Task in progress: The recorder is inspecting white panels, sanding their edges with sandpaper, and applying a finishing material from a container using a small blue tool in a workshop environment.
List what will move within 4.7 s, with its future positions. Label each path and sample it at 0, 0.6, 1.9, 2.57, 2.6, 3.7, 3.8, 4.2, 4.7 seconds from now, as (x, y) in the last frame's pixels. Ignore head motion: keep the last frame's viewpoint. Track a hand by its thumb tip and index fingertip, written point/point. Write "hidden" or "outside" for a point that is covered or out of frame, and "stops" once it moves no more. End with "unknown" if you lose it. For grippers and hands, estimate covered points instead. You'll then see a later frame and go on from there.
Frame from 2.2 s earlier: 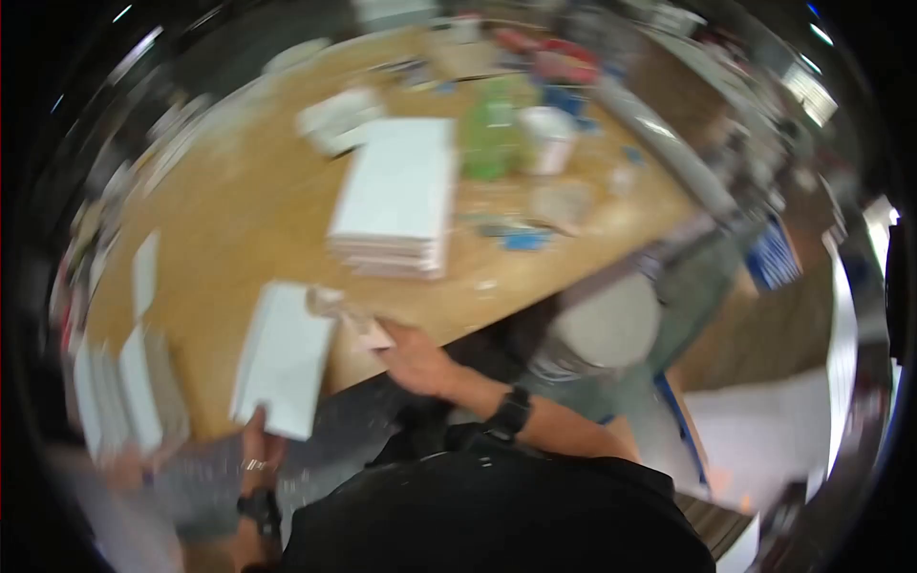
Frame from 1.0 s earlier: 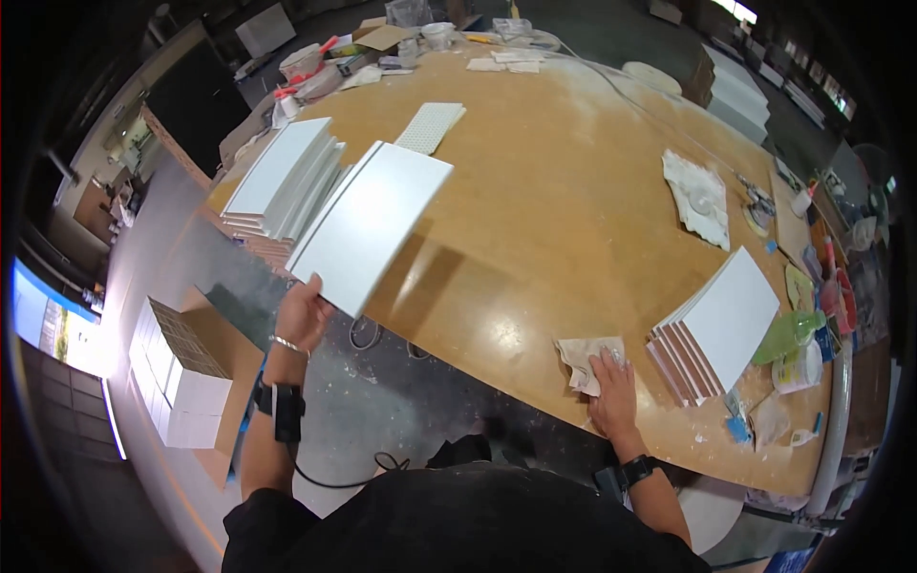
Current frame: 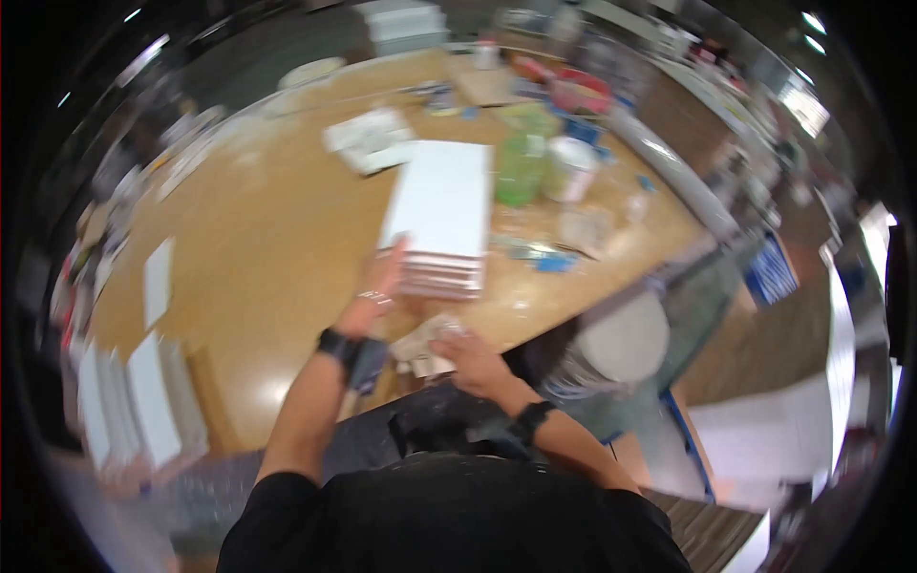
white grooved panel: (438, 198) (407, 193) (325, 382) (304, 391) (308, 389) (322, 393) (311, 399) (161, 389) (151, 387)
beige sandpaper sheet: (427, 345) (468, 315) (293, 400) (340, 327) (351, 330) (347, 304) (377, 290) (392, 325) (375, 325)
left hand: (397, 243)/(397, 242) (381, 218)/(387, 222) (295, 440)/(304, 432) (309, 443)/(286, 415) (306, 439)/(284, 414) (314, 453)/(316, 441) (299, 456)/(300, 443) (159, 444)/(170, 436) (242, 362)/(247, 368)
right hand: (449, 372)/(433, 344) (481, 343)/(477, 336) (310, 416)/(291, 401) (362, 353)/(356, 329) (359, 355)/(355, 331) (362, 327)/(349, 300) (391, 317)/(385, 287) (415, 344)/(391, 320) (400, 347)/(382, 323)

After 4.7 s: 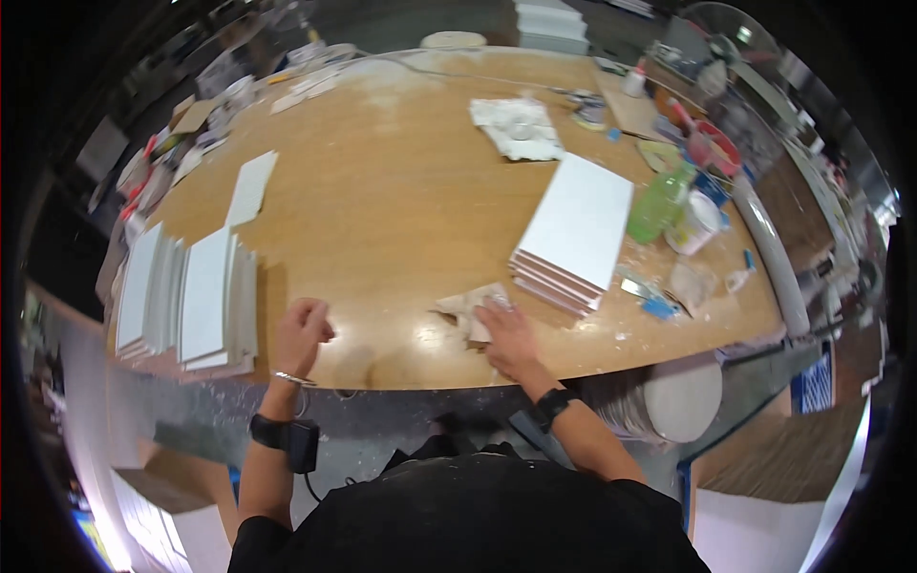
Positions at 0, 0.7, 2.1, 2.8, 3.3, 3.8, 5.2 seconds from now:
white grooved panel: (579, 219) (542, 230) (401, 346) (399, 370) (388, 380) (376, 352) (365, 356)
beige sandpaper sheet: (473, 309) (522, 346) (419, 267) (398, 397) (524, 292) (417, 286) (480, 274)
small blue tool: (658, 307) (658, 307) (658, 307) (658, 307) (658, 307) (658, 307) (431, 293)
left hand: (325, 304)/(327, 310) (466, 236)/(473, 238) (350, 406)/(335, 383) (354, 432)/(371, 411) (343, 438)/(361, 417) (352, 410)/(365, 395) (343, 424)/(347, 400)
right hand: (490, 340)/(480, 309) (531, 376)/(526, 343) (433, 282)/(434, 260) (431, 419)/(403, 396) (525, 314)/(527, 300) (435, 305)/(431, 279) (435, 304)/(432, 289)

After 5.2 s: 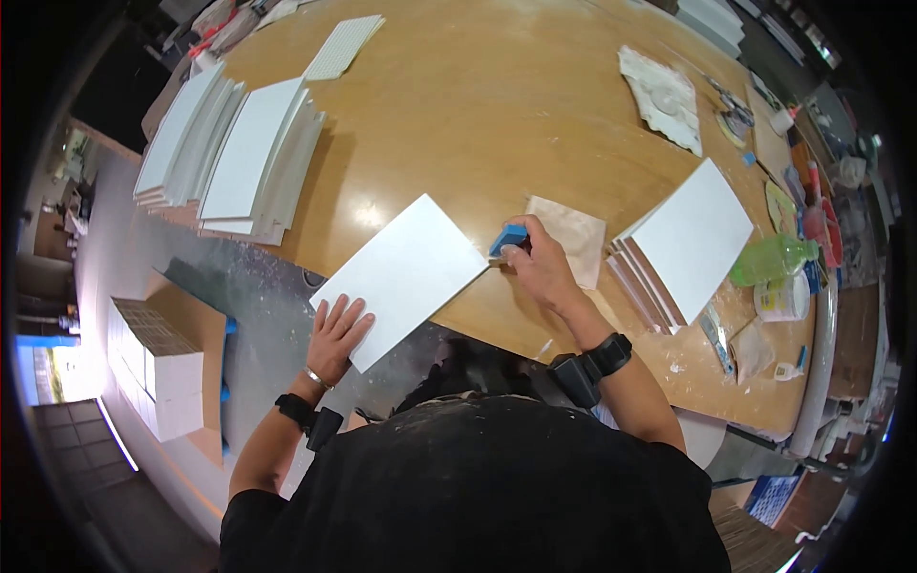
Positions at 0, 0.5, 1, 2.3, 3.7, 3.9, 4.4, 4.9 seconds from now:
white grooved panel: (403, 278) (405, 278) (406, 275) (411, 260) (251, 149) stops
white grooved panel: (693, 238) (693, 238) (693, 238) (693, 238) (693, 238) (708, 242) (613, 174) (506, 263)
beige sandpaper sheet: (567, 239) (567, 239) (567, 239) hidden (536, 279) (587, 371) (573, 388) (500, 297)
small blue tool: (509, 239) (511, 242) (510, 227) (727, 319) stops
left hand: (352, 339)/(365, 315) (354, 338)/(371, 317) (357, 337)/(372, 315) (382, 315)/(393, 299) (469, 189)/(470, 186) (630, 237)/(619, 209) (521, 135)/(533, 141) (403, 267)/(421, 271)
right hand: (507, 251)/(509, 231) (511, 251)/(515, 231) (494, 255)/(504, 224) (451, 243)/(443, 225) (538, 292)/(535, 267) (591, 375)/(571, 354) (553, 412)/(546, 396) (501, 334)/(489, 283)

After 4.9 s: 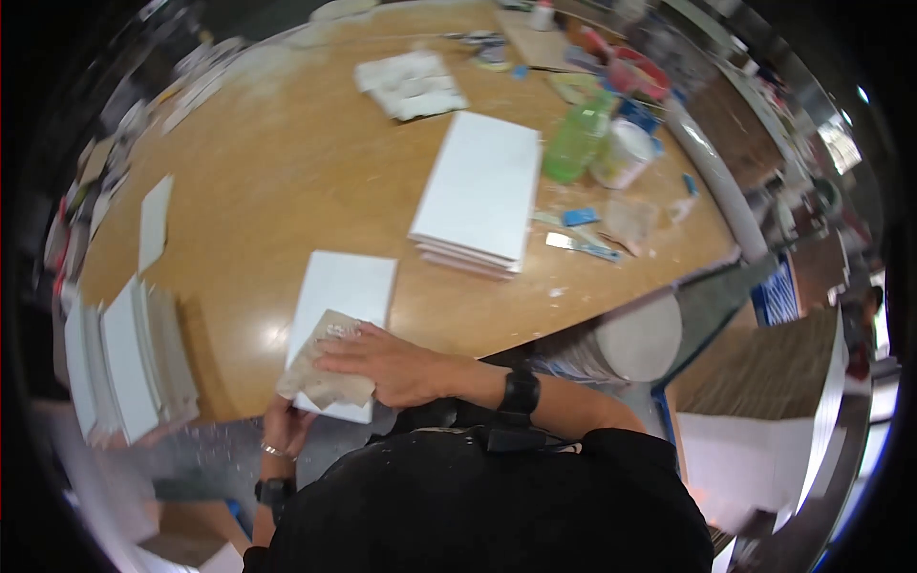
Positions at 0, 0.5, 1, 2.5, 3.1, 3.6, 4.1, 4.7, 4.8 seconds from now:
white grooved panel: (341, 327) (313, 357) (312, 360) (319, 354) (213, 356) (126, 364) (129, 355) stops
beige sandpaper sheet: (327, 364) (299, 317) (351, 293) (361, 248) (367, 291) (366, 285) (378, 281) (205, 312) (177, 337)
left hand: (282, 382)/(300, 375) (281, 401)/(300, 395) (281, 433)/(265, 405) (311, 415)/(310, 398) (227, 430)/(223, 412) (147, 433)/(166, 447) (162, 431)/(165, 427) (151, 420)/(153, 414) (150, 418)/(154, 419)
right hand: (362, 387)/(323, 357) (325, 342)/(295, 323) (361, 330)/(337, 296) (350, 296)/(332, 274) (399, 298)/(374, 274) (402, 300)/(376, 280) (414, 284)/(395, 264) (215, 298)/(223, 290) (183, 326)/(191, 322)

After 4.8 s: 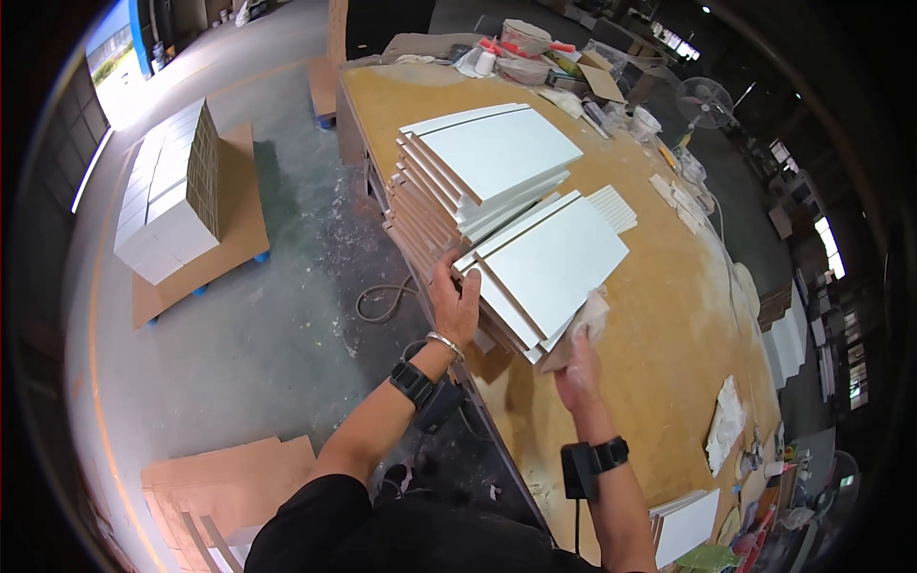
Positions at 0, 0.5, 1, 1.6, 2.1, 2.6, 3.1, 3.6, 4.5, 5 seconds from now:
beige sandpaper sheet: (579, 327) (584, 430) (600, 556) (591, 494) (593, 474) (601, 443) stops
small blue tool: outside outside outside outside outside outside (647, 570) (699, 546) (494, 279) (503, 296)
left hand: (476, 270)/(453, 253) (544, 402)/(536, 361) (653, 507)/(657, 495) (437, 245)/(438, 266) (429, 256)/(442, 268) (399, 207)/(410, 209) (400, 178)/(399, 186) (452, 211)/(442, 240) (489, 264)/(489, 277) (490, 266)/(488, 282)
right hand: (584, 329)/(571, 320) (586, 442)/(584, 432) (598, 560)/(596, 549) (595, 499)/(589, 493) (603, 485)/(602, 476) (607, 540)/(613, 534) (640, 569)/(654, 560) (689, 548)/(703, 537) (476, 283)/(503, 263) (480, 300)/(514, 281)

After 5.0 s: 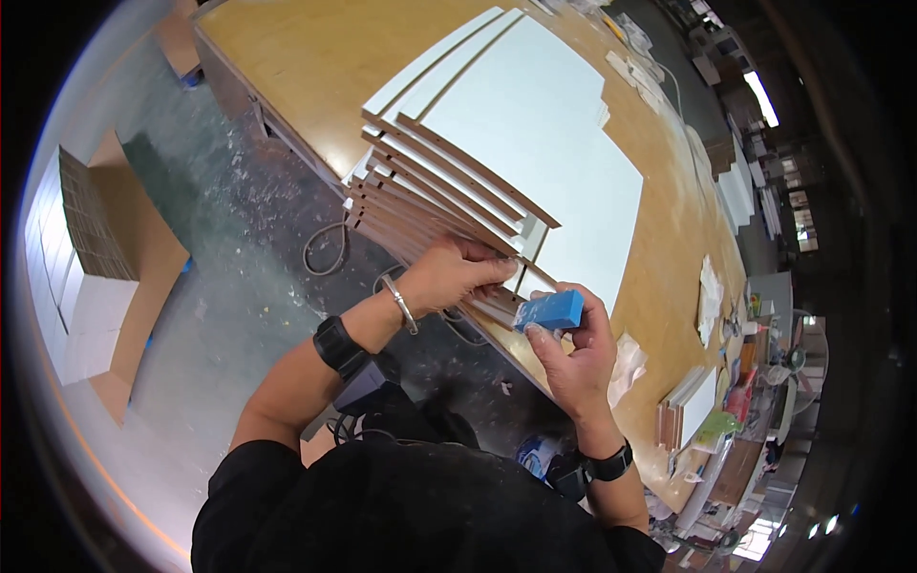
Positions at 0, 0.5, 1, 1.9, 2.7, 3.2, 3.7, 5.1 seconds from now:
white grooved panel: (698, 405) (698, 405) (698, 405) (690, 389) (551, 384) (569, 392) (599, 382) (604, 381)
beige sandpaper sheet: (628, 367) (628, 367) (628, 367) (628, 367) (603, 351) (629, 353) (644, 332) (649, 333)
small blue tool: (550, 311) (578, 404) (664, 463) (678, 438) stops
left hand: (513, 263)/(507, 275) (464, 292)/(445, 302) (613, 385)/(603, 386) (653, 364)/(649, 362) (474, 395)/(471, 380) (509, 398)/(506, 385) (533, 390)/(528, 392) (540, 402)/(533, 392)
right hand: (529, 327)/(558, 287) (562, 420)/(572, 389) (654, 472)/(665, 459) (665, 525)/(664, 521) (594, 385)/(600, 355) (631, 367)/(637, 349) (636, 336)/(638, 324) (641, 336)/(644, 322)

